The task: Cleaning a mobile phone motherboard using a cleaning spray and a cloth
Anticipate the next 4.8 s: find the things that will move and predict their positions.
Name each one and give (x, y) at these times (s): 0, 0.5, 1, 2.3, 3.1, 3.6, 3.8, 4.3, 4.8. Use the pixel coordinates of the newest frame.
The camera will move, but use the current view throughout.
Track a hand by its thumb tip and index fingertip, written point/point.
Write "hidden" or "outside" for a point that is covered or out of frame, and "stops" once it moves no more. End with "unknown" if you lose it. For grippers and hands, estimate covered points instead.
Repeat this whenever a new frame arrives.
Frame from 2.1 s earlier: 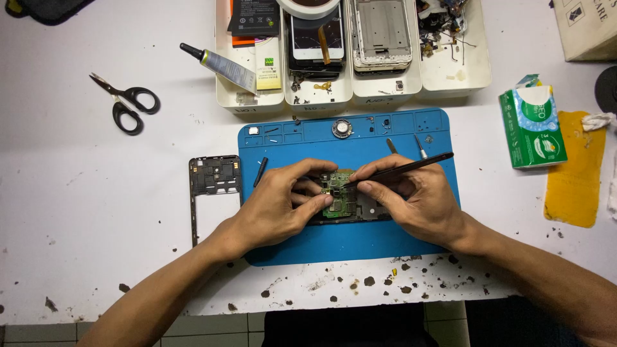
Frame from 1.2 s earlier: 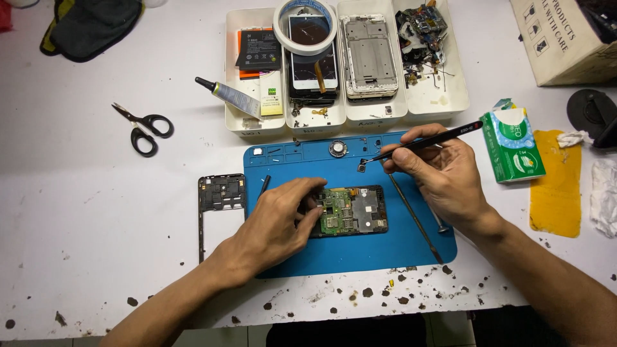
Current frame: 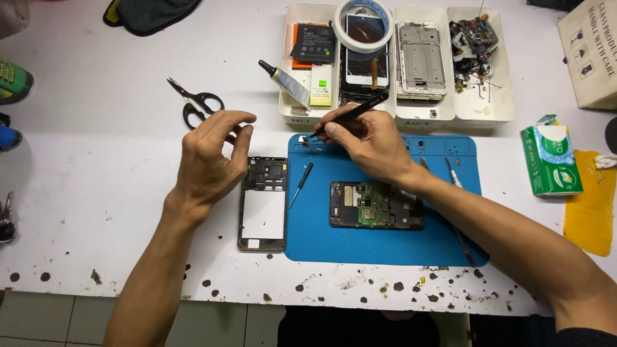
black tweezers: (349, 116) (331, 121) (330, 125) (335, 133) (446, 125) (498, 140) (493, 142) (499, 142) (490, 153)
left hand: (247, 124)/(255, 120) (248, 127)/(256, 123) (248, 127)/(257, 123) (258, 134)/(266, 128) (279, 157)/(286, 142) (286, 162)/(294, 143) (288, 163)/(297, 145) (303, 164)/(305, 146) (373, 230)/(367, 174)
right hand: (325, 126)/(319, 120) (314, 131)/(307, 127) (316, 135)/(308, 126) (317, 142)/(306, 134) (418, 138)/(410, 132) (470, 154)/(460, 145) (463, 157)/(455, 150) (471, 155)/(462, 159) (460, 168)/(452, 174)

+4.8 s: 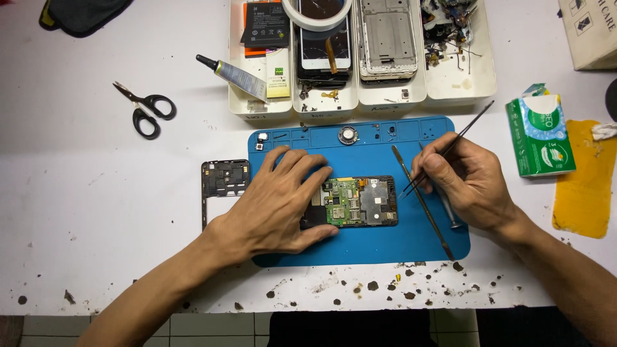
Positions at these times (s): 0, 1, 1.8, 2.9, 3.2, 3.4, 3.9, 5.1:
green phone motherboard: (344, 201) (344, 202) (319, 195) (263, 147) (263, 148) (263, 148) (266, 149) (328, 195)
black tweezers: (449, 147) (446, 147) (435, 146) (269, 224) stops
left hand: (338, 233)/(329, 172) (339, 230)/(334, 182) (310, 197)/(318, 179) (248, 145)/(239, 118) (247, 145)/(239, 118) (249, 146)/(240, 119) (252, 147)/(246, 119) (317, 192)/(321, 161)
right hand: (427, 160)/(421, 166) (425, 157)/(419, 163) (429, 155)/(413, 166) (278, 181)/(280, 159) (272, 181)/(269, 152) (272, 188)/(274, 163) (274, 190)/(294, 179) (329, 199)/(319, 188)

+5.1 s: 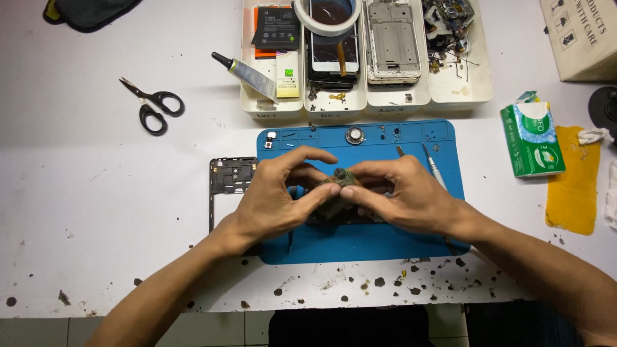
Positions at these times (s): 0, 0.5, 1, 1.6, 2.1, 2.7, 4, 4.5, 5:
green phone motherboard: (339, 191) (349, 177) (357, 172) (372, 138) (378, 130) (373, 138) (268, 4) (272, 7) outside
green cleaning spray can: hidden hidden hidden outside outside outside (165, 92) (165, 93) (164, 103)
left hand: (334, 186)/(338, 156) (331, 177)/(333, 162) (324, 170)/(323, 159) outside outside outside (221, 36)/outside (217, 41)/outside (225, 45)/outside
right hand: (345, 193)/(333, 182) (366, 178)/(355, 173) (374, 173)/(365, 165) (383, 150)/(388, 143) (390, 145)/(392, 131) (384, 151)/(385, 143) (274, 20)/(279, 10) (277, 24)/(286, 13) (288, 7)/outside

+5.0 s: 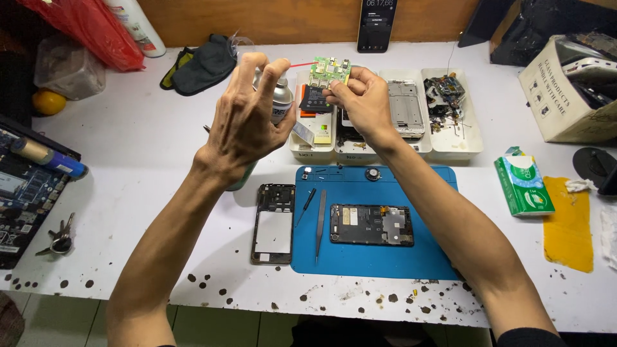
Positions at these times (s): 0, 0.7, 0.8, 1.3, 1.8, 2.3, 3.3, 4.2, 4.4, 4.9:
green phone motherboard: (330, 73) (326, 69) (326, 69) (324, 70) (327, 67) (327, 68) (378, 95) (385, 104) (365, 109) (364, 134)
green cleaning spray can: (261, 125) (260, 124) (261, 124) (260, 126) (261, 130) (259, 131) (125, 113) (132, 124) (135, 128) (135, 128)
left hand: (294, 99)/(284, 67) (296, 95)/(282, 67) (295, 94)/(282, 67) (292, 95)/(280, 67) (294, 100)/(282, 71) (294, 102)/(281, 75) (115, 68)/(53, 46) unknown
right hand: (331, 81)/(336, 76) (328, 76)/(333, 71) (326, 76)/(332, 71) (326, 77)/(332, 72) (329, 75)/(335, 70) (328, 76)/(335, 71) (388, 106)/(386, 93) (394, 114)/(394, 108) (375, 119)/(375, 113) (454, 168)/(461, 150)

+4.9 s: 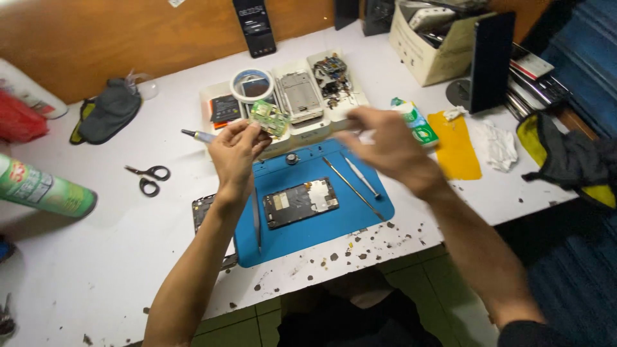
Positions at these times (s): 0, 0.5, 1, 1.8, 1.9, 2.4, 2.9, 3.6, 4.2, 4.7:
green phone motherboard: (269, 119) (278, 128) (279, 141) (283, 154) (284, 155) (281, 155) (286, 156) (292, 160) (288, 126) (285, 123)
crumpled white cloth: (499, 147) (512, 135) (327, 114) (282, 133) (281, 132) (282, 134) (299, 125) (300, 142) (300, 111) (290, 108)
left hand: (259, 122)/(252, 121) (264, 133)/(261, 131) (266, 140)/(264, 136) (273, 147)/(272, 145) (273, 147)/(273, 145) (268, 148)/(267, 144) (272, 153)/(271, 151) (280, 150)/(281, 145) (276, 119)/(277, 114) (272, 114)/(274, 108)
right hand: (349, 126)/(352, 108) (499, 151)/(502, 142) (338, 121)/(330, 114) (290, 146)/(279, 140) (290, 145)/(277, 139) (289, 146)/(278, 140) (306, 124)/(297, 122) (287, 146)/(291, 131) (282, 108)/(287, 100) (278, 103)/(276, 99)

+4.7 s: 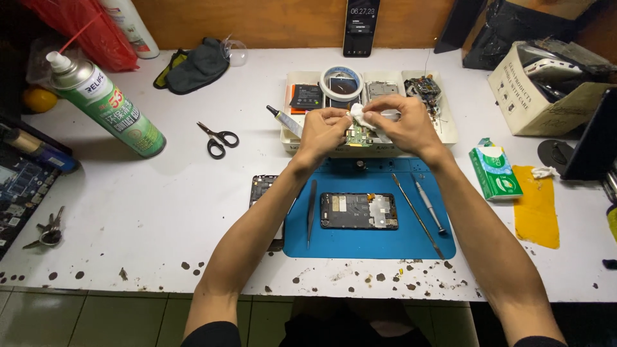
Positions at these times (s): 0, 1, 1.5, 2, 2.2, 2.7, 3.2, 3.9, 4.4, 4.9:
green phone motherboard: (359, 131) (358, 126) (362, 127) (358, 129) (358, 133) (360, 133) (363, 164) (359, 174) (352, 176) (347, 172)
crumpled white cloth: (368, 119) (369, 116) (370, 116) (369, 117) (369, 123) (375, 124) (378, 156) (389, 154) (362, 154) (356, 155)
left hand: (350, 119)/(350, 114) (352, 115)/(354, 109) (354, 118)/(355, 112) (353, 118)/(353, 114) (353, 119)/(352, 114) (357, 124)/(356, 114) (356, 153)/(359, 143) (350, 164)/(351, 155) (346, 165)/(345, 157) (341, 159)/(340, 152)
right hand: (366, 111)/(365, 106) (360, 115)/(368, 101) (361, 114)/(368, 103) (363, 114)/(366, 103) (361, 119)/(367, 104) (366, 127)/(369, 110) (369, 149)/(370, 143) (387, 139)/(382, 139) (360, 172)/(355, 157) (356, 180)/(350, 160)

